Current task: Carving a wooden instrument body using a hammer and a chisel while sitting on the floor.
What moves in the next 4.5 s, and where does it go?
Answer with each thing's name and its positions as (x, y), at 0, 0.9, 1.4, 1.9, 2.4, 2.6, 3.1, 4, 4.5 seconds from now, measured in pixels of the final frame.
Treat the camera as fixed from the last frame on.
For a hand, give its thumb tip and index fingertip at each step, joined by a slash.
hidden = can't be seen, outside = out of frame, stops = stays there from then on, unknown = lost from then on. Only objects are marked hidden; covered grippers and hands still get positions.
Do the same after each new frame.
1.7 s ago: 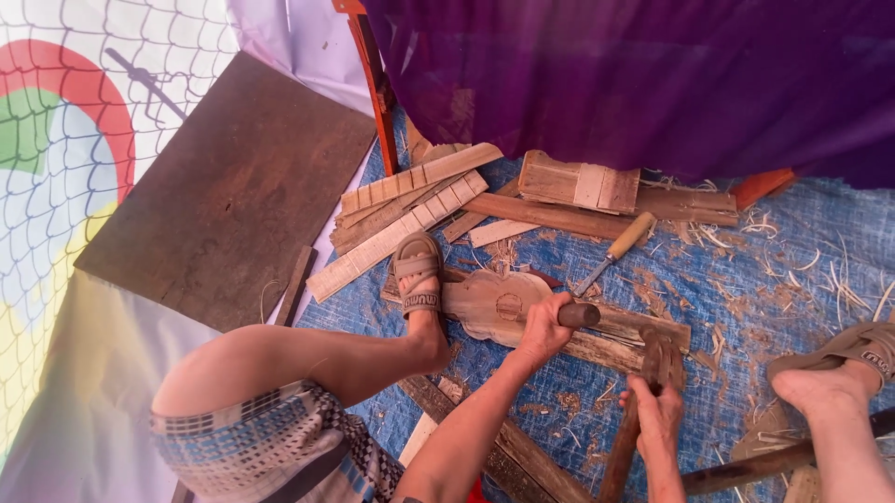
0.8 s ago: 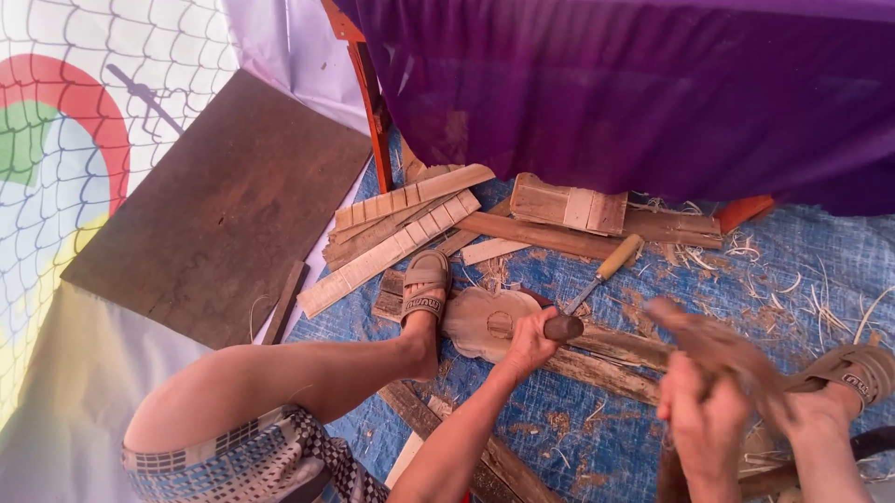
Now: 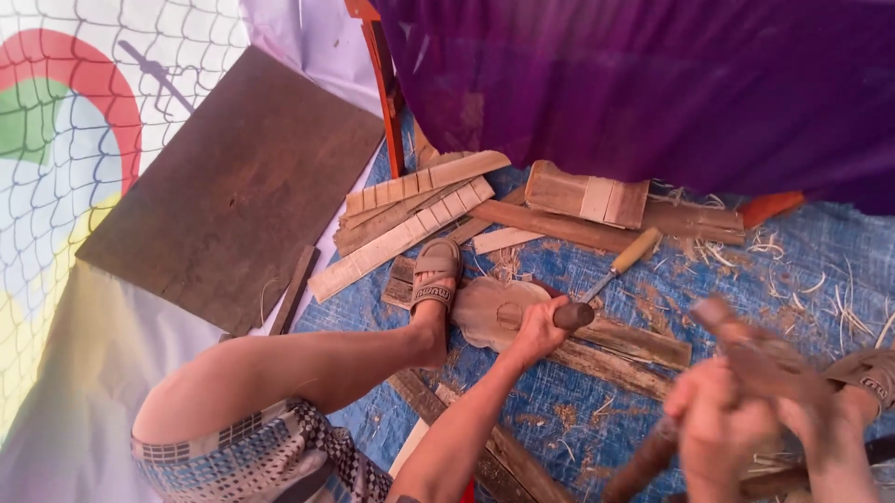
claw hammer with wooden handle: (716, 398) (721, 414) (750, 435) (691, 457) (711, 445) (682, 441) (692, 430) (725, 439) (688, 424)
chisel with dark brown handle: (548, 320) (561, 331) (592, 355) (593, 349) (589, 347) (587, 348) (586, 346) (576, 342) (574, 341)
left hand: (575, 324)/(569, 322) (593, 328)/(585, 320) (626, 363)/(623, 356) (618, 351)/(620, 342) (615, 347)/(617, 340) (614, 344)/(616, 340) (611, 339)/(610, 336) (597, 339)/(599, 333) (596, 339)/(597, 332)
right hand: (681, 362)/(666, 382) (726, 374)/(716, 388) (767, 399)/(753, 417) (710, 414)/(694, 419) (730, 402)/(718, 407) (716, 396)/(704, 405) (701, 386)/(684, 396) (756, 387)/(732, 401) (726, 387)/(706, 402)

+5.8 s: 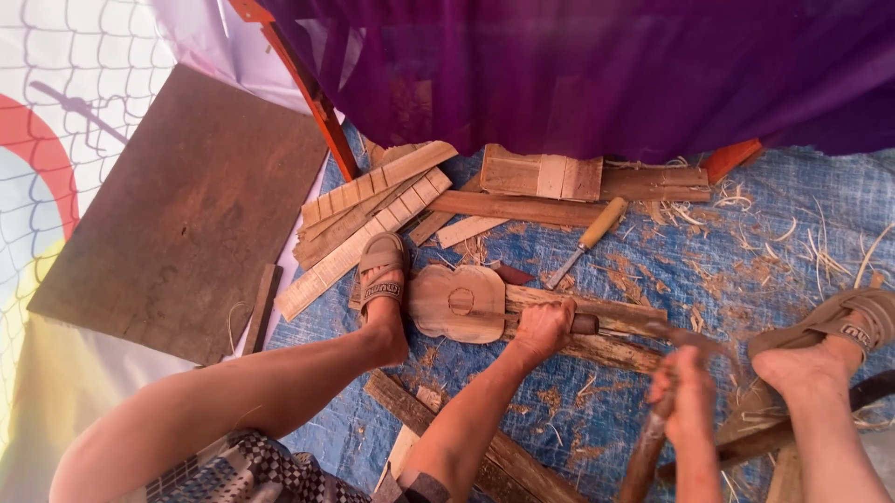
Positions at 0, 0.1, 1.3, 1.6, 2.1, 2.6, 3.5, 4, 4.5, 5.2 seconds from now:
claw hammer with wooden handle: (668, 398) (705, 402) (641, 399) (664, 407) (649, 403) (653, 394) (626, 381) (626, 387) (633, 400) (615, 398)
chisel with dark brown handle: (540, 319) (542, 323) (538, 329) (533, 335) (535, 332) (528, 310) (524, 316) (524, 323) (515, 347) (489, 296)
left hand: (562, 324)/(564, 314) (563, 324)/(564, 317) (568, 329)/(562, 326) (558, 341)/(554, 329) (561, 346)/(558, 326) (546, 312)/(547, 300) (541, 319)/(544, 308) (541, 334)/(543, 322) (550, 386)/(541, 346) (516, 302)/(512, 293)
right hand: (689, 349)/(670, 364) (749, 351)/(719, 364) (646, 349)/(637, 369) (688, 350)/(675, 367) (660, 353)/(649, 372) (669, 346)/(655, 361) (635, 331)/(626, 351) (632, 337)/(622, 356) (649, 349)/(637, 369) (624, 349)/(610, 370)

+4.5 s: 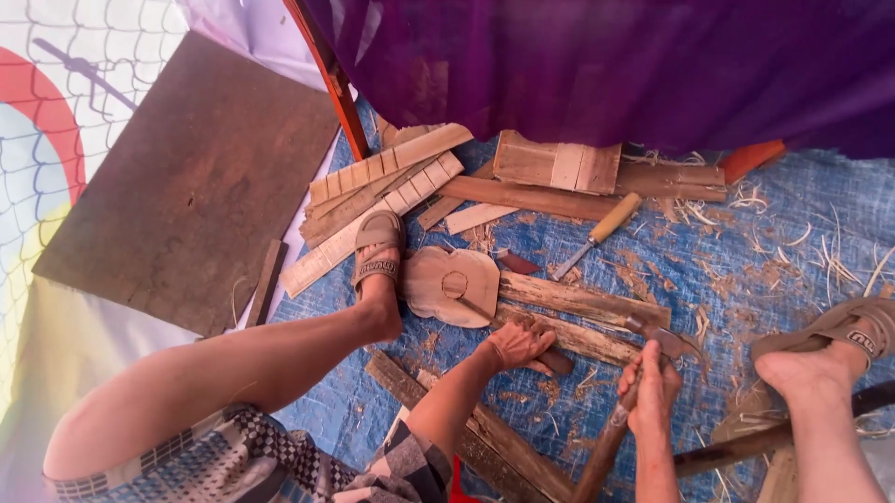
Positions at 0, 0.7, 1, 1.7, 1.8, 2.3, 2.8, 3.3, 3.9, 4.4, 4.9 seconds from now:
claw hammer with wooden handle: (632, 395) (613, 392) (604, 382) (599, 397) (599, 397) (599, 397) (599, 397) (599, 397) (631, 404) (654, 403) (624, 394)
chisel with dark brown handle: (517, 335) (496, 283) (449, 259) (532, 323) (536, 323) (525, 317) (531, 315) (539, 322) (528, 308) stops
left hand: (550, 376)/(543, 336) (523, 291)/(520, 282) (474, 250)/(466, 248) (546, 344)/(547, 323) (521, 339)/(526, 299) (460, 295)/(463, 267) (553, 338)/(566, 310) (552, 323)/(553, 321) (532, 317)/(537, 306) stops
right hand: (653, 347)/(640, 366) (627, 345)/(611, 364) (612, 350)/(620, 372) (556, 351)/(560, 357) (563, 352)/(573, 340) (556, 340)/(565, 322) (556, 339)/(569, 330) (572, 333)/(592, 303) (621, 382)/(634, 380) (633, 376)/(662, 370) (619, 373)/(646, 360)

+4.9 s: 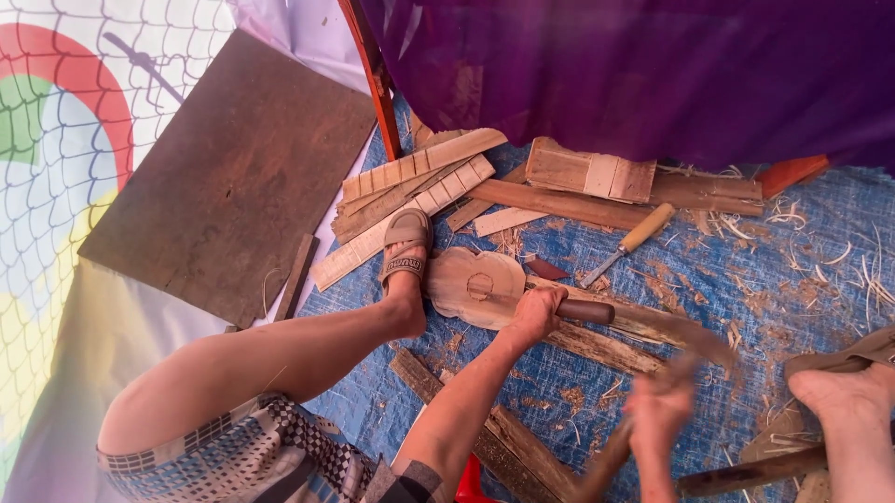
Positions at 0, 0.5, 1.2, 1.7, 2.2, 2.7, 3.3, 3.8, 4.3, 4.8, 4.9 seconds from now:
claw hammer with wooden handle: (650, 400) (646, 371) (657, 397) (631, 376) (702, 411) (664, 388) (687, 410) (718, 406) (666, 419) (702, 419) (726, 429)
chisel with dark brown handle: (548, 305) (546, 299) (541, 299) (536, 296) (538, 331) (534, 341) (596, 348) (607, 337) (605, 334) (600, 322) (596, 317)
guitar-shaped wooden instrument body: (474, 288) (474, 288) (474, 288) (474, 288) (474, 288) (474, 288) (527, 285) (531, 279) (520, 289) stops
left hand: (549, 317)/(558, 305) (548, 318)/(556, 305) (542, 310)/(551, 299) (542, 308)/(550, 297) (562, 359)/(552, 328) (550, 362)/(552, 343) (610, 359)/(616, 356) (625, 354)/(633, 344) (618, 344)/(629, 327) (616, 325)/(623, 321) (617, 324)/(622, 320)
right hand: (645, 379)/(674, 367) (623, 369)/(642, 356) (657, 369)/(703, 362) (613, 368)/(625, 359) (685, 385)/(717, 378) (643, 372)/(663, 371) (673, 385)/(696, 386) (714, 378)/(733, 386) (650, 398)/(667, 403) (682, 403)/(697, 404) (709, 406)/(733, 407)

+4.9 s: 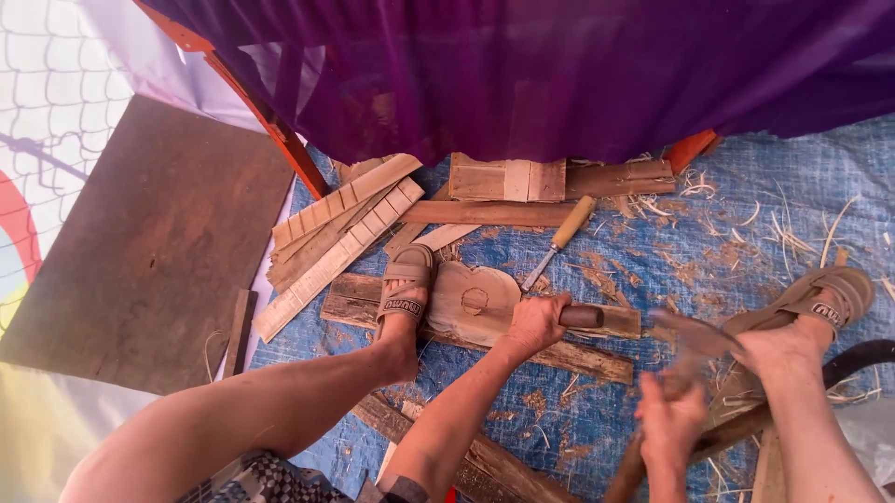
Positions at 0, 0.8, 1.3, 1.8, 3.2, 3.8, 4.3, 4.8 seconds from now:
claw hammer with wooden handle: (668, 398) (626, 381) (628, 395) (605, 400) (605, 427) (584, 406) stops
chisel with dark brown handle: (540, 314) (531, 310) (517, 350) (511, 363) (511, 363) (500, 346) (489, 354) (514, 352)
left hand: (560, 317)/(563, 313) (552, 317)/(553, 314) (548, 400)/(544, 368) (501, 337)/(492, 321) (341, 265)/(331, 257) (421, 301)/(401, 271) (426, 304)/(399, 273) (474, 318)/(451, 299)
right hand: (651, 380)/(671, 376) (612, 376)/(624, 369) (616, 387)/(629, 386) (599, 385)/(610, 385) (596, 367)/(617, 373) (530, 381)/(538, 362) (507, 380)/(512, 395) (528, 380)/(544, 397)

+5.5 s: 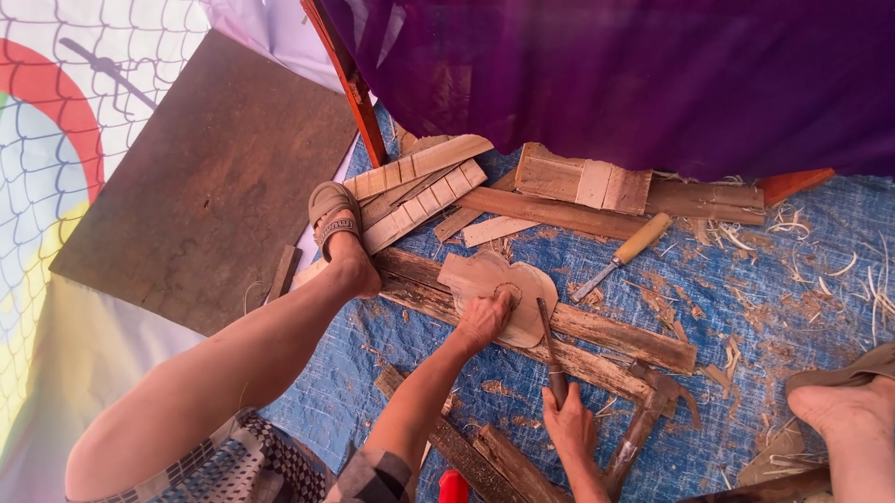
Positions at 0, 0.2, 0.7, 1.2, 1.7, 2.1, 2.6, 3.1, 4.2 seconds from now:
claw hammer with wooden handle: (638, 430) (638, 430) (638, 430) (638, 430) (638, 430) (638, 430) (620, 428) (620, 439) (682, 386)
chisel with dark brown handle: (552, 358) (553, 357) (554, 355) (561, 358) (566, 342) (577, 331) (569, 328) (572, 325) (570, 319)
guitar-shaped wooden instrument body: (501, 296) (496, 294) (495, 298) (489, 309) stops
left hand: (508, 304)/(502, 302) (463, 287)/(455, 282) (465, 302)/(440, 264) (450, 309)/(424, 288) (582, 372)/(600, 321) (598, 332)/(596, 319) (588, 332)/(594, 302) (597, 334)/(599, 315) (591, 321)/(596, 310)
right hand: (548, 389)/(563, 395) (567, 387)/(574, 392) (574, 379)/(584, 370) (582, 380)/(601, 373) (596, 353)/(599, 335) (680, 349)/(710, 356) (621, 397)/(629, 397) (620, 401)/(626, 404) (693, 360)/(693, 353)

